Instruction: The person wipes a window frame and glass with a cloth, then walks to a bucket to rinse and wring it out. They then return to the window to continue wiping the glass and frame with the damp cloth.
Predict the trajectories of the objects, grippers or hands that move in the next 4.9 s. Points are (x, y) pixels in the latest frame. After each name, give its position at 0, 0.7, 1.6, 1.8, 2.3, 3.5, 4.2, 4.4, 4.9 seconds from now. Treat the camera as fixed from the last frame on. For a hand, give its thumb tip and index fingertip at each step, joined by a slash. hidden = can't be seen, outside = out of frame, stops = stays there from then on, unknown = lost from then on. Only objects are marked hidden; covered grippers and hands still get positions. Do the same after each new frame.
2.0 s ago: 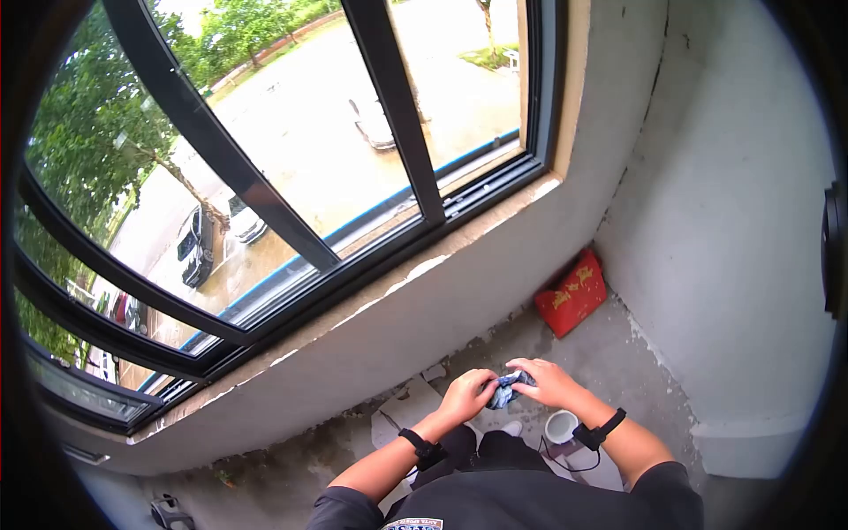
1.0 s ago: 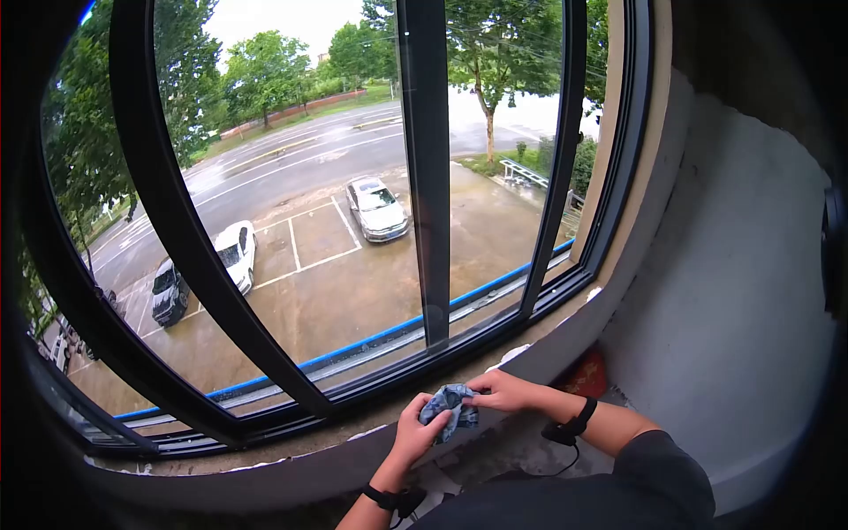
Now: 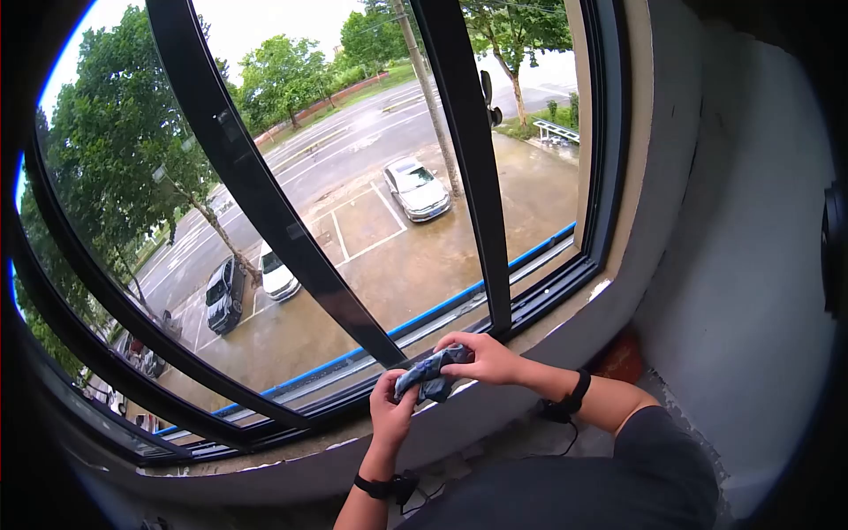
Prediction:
blue-grey cloth: (431, 374) (422, 243) (402, 203) (396, 200) (293, 137) (61, 153) (64, 192) (79, 225) (113, 272)
left hand: (419, 383)/(411, 374) (385, 254)/(358, 227) (351, 216)/(359, 194) (349, 243)/(379, 205) (304, 211)/(268, 133) (71, 199)/(49, 151) (76, 227)/(52, 192) (94, 260)/(71, 225) (133, 305)/(104, 275)
right hand: (443, 370)/(437, 351) (443, 304)/(425, 285) (427, 257)/(406, 230) (420, 264)/(399, 222) (313, 227)/(279, 147) (78, 206)/(56, 168) (86, 241)/(61, 202) (106, 274)/(80, 238) (151, 313)/(115, 284)

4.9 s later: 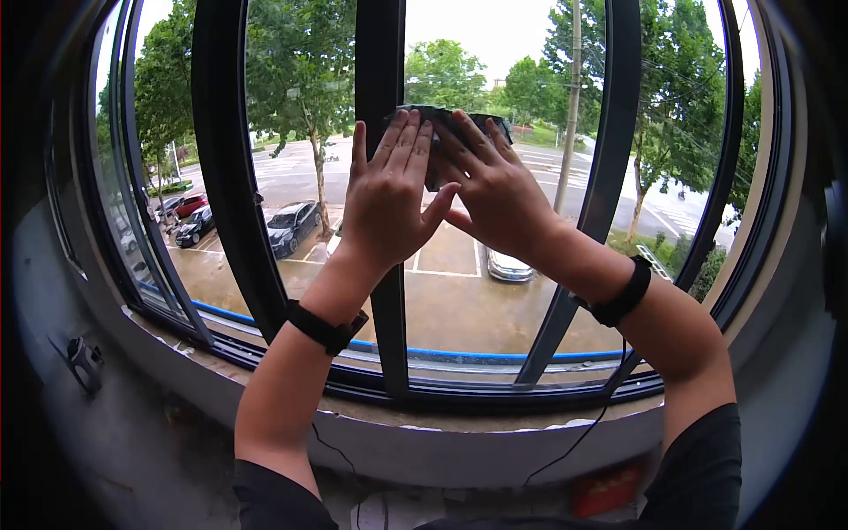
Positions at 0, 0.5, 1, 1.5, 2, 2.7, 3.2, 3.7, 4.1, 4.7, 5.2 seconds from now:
blue-grey cloth: (444, 132) (444, 208) (507, 131) outside outside outside (620, 9) (626, 86) (651, 134) (663, 125) (639, 66)
left hand: (451, 181)/(423, 124) (474, 249)/(419, 210) (534, 183)/(494, 120) (532, 17)/outside outside outside (592, 33)/outside (609, 125)/(606, 66) (641, 157)/(638, 105) (645, 159)/(666, 110) (651, 219)/(708, 159)
right hand: (440, 203)/(431, 144) (460, 261)/(429, 220) (493, 219)/(491, 136) (527, 46)/outside outside (582, 24)/outside (600, 74)/(608, 7) (624, 143)/(615, 91) (653, 174)/(641, 126) (664, 159)/(654, 118) (619, 90)/(641, 53)

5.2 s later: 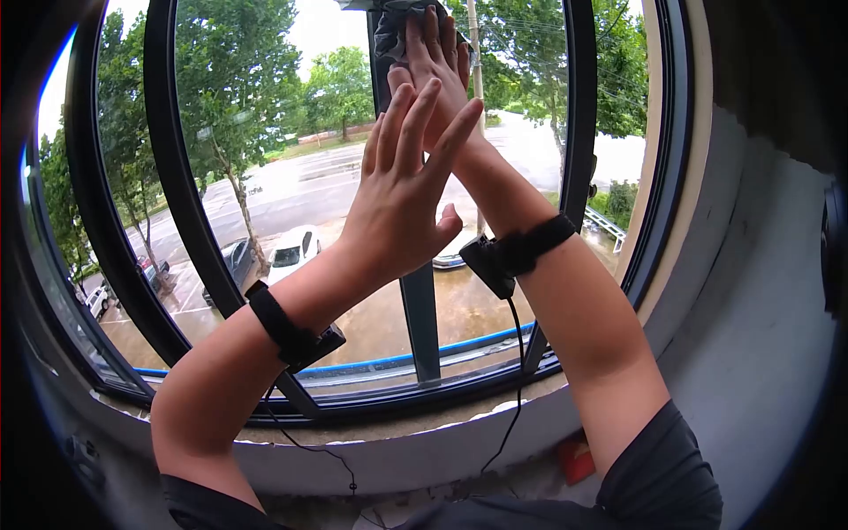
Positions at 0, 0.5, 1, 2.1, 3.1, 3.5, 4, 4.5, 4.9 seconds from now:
blue-grey cloth: (408, 33) (392, 11) outside outside (393, 148) (370, 129) (360, 59) (351, 15) outside
left hand: (442, 201)/(481, 106) (455, 186)/(489, 86) (411, 97)/(436, 28) (490, 20)/outside (364, 166)/(376, 155) (340, 145)/(355, 123) (333, 93)/(342, 56) (350, 20)/outside outside
right hand: (385, 70)/(411, 18) (371, 65)/(401, 12) (366, 76)/(384, 17) (517, 17)/outside (510, 92)/(462, 83) (464, 87)/(400, 94) (388, 90)/(371, 64) (358, 36)/outside (374, 18)/outside

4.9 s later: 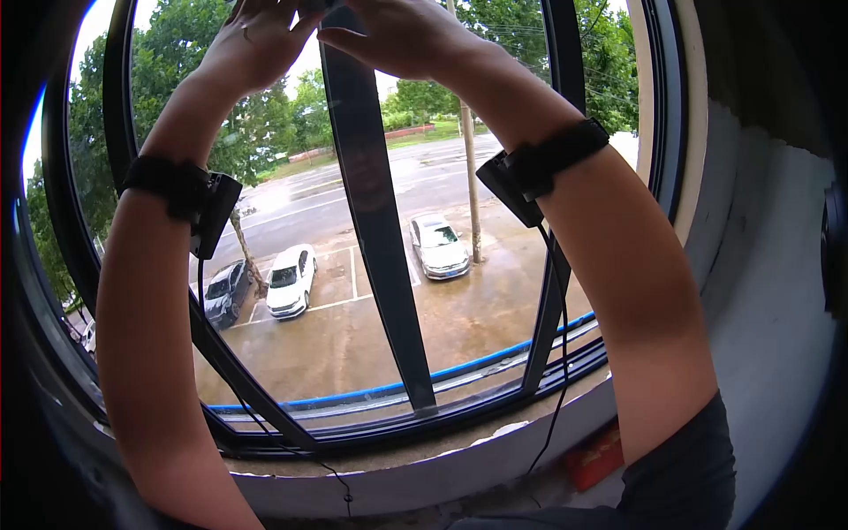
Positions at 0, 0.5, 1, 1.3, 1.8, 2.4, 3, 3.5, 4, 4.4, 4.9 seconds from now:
blue-grey cloth: (315, 7) outside (468, 44) hidden hidden hidden hidden (164, 172) (215, 275) (310, 389) (335, 430)
left hand: outside (418, 4)/outside (464, 67)/(473, 14) (402, 65)/(444, 28) (364, 41)/outside (265, 44)/(271, 12) (163, 115)/(169, 69) (169, 191)/(154, 136) (244, 335)/(210, 288) (321, 435)/(297, 401) unknown
right hand: (317, 27)/outside (438, 29)/outside (489, 53)/(490, 20) (452, 44)/(466, 32) (368, 9)/outside (239, 37)/(271, 21) (150, 109)/(187, 82) (144, 198)/(147, 138) (236, 344)/(216, 291) (327, 430)/(310, 400) (359, 461)/(342, 437)

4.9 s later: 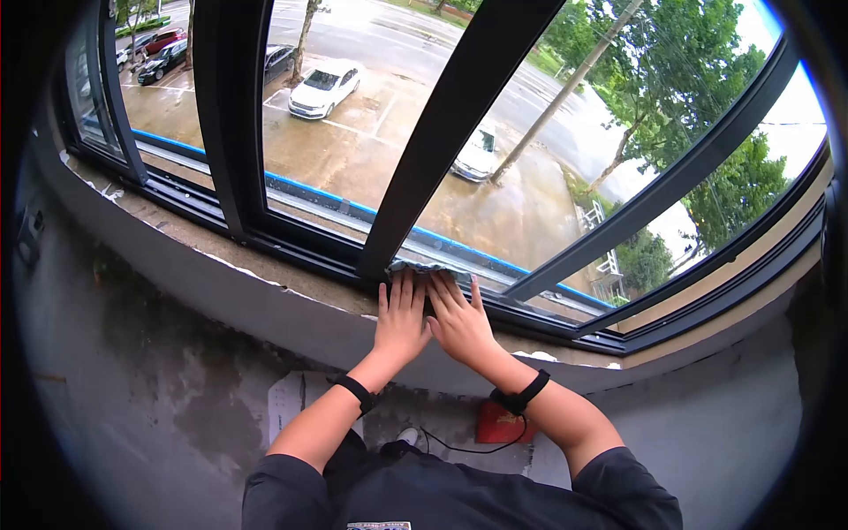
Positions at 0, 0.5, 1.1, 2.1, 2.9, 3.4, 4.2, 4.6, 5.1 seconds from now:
blue-grey cloth: (427, 274) (538, 316) (580, 322) (756, 217) (816, 188) (798, 207) (708, 254) (648, 283) (621, 305)
right hand: (433, 322)/(432, 287) (520, 355)/(541, 326) (564, 350)/(585, 327) (732, 261)/(750, 236) (804, 207)/(812, 190) (776, 230)/(788, 210) (683, 302)/(703, 274) (632, 329)/(654, 301) (619, 350)/(628, 332)

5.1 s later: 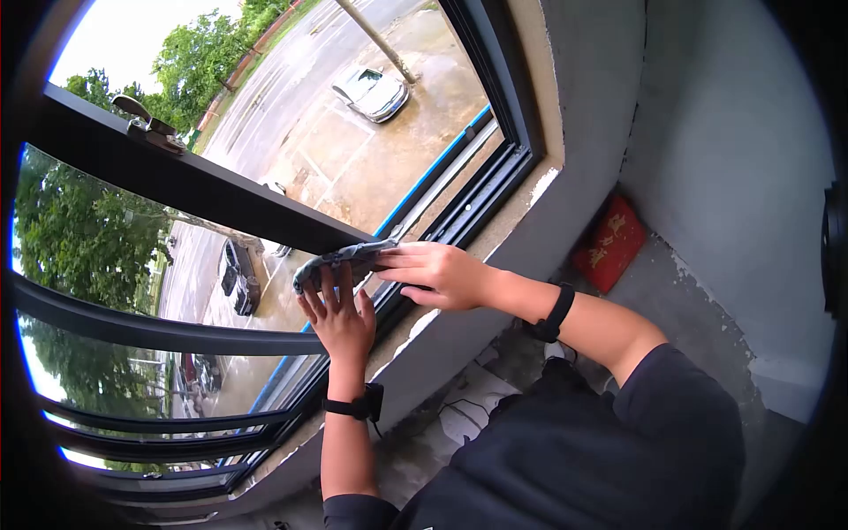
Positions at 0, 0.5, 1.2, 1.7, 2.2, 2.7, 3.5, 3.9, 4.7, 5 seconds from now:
blue-grey cloth: (344, 260) (324, 328) (277, 384) (472, 444) (516, 443) (499, 442) (475, 447) (434, 469) outside outside
small white bucket: hidden (618, 389) (618, 389) (618, 389) (618, 389) (618, 389) (615, 394) (618, 420) (564, 424) (455, 443)
left hand: (359, 292)/(344, 263) (330, 353)/(328, 328) (276, 400)/(278, 393) (458, 446)/(464, 443) (506, 445)/(512, 441) (491, 443)/(497, 439) (466, 452)/(470, 448) (428, 478)/(428, 472) outside outside
right hand: (407, 294)/(382, 272) (491, 255)/(459, 267) (429, 413)/(429, 401) (597, 463)/(604, 450) (606, 440)/(606, 440) (590, 399)/(601, 392) (615, 400)/(620, 401) (620, 428)/(628, 424) (557, 426)/(569, 424) (451, 450)/(463, 444)

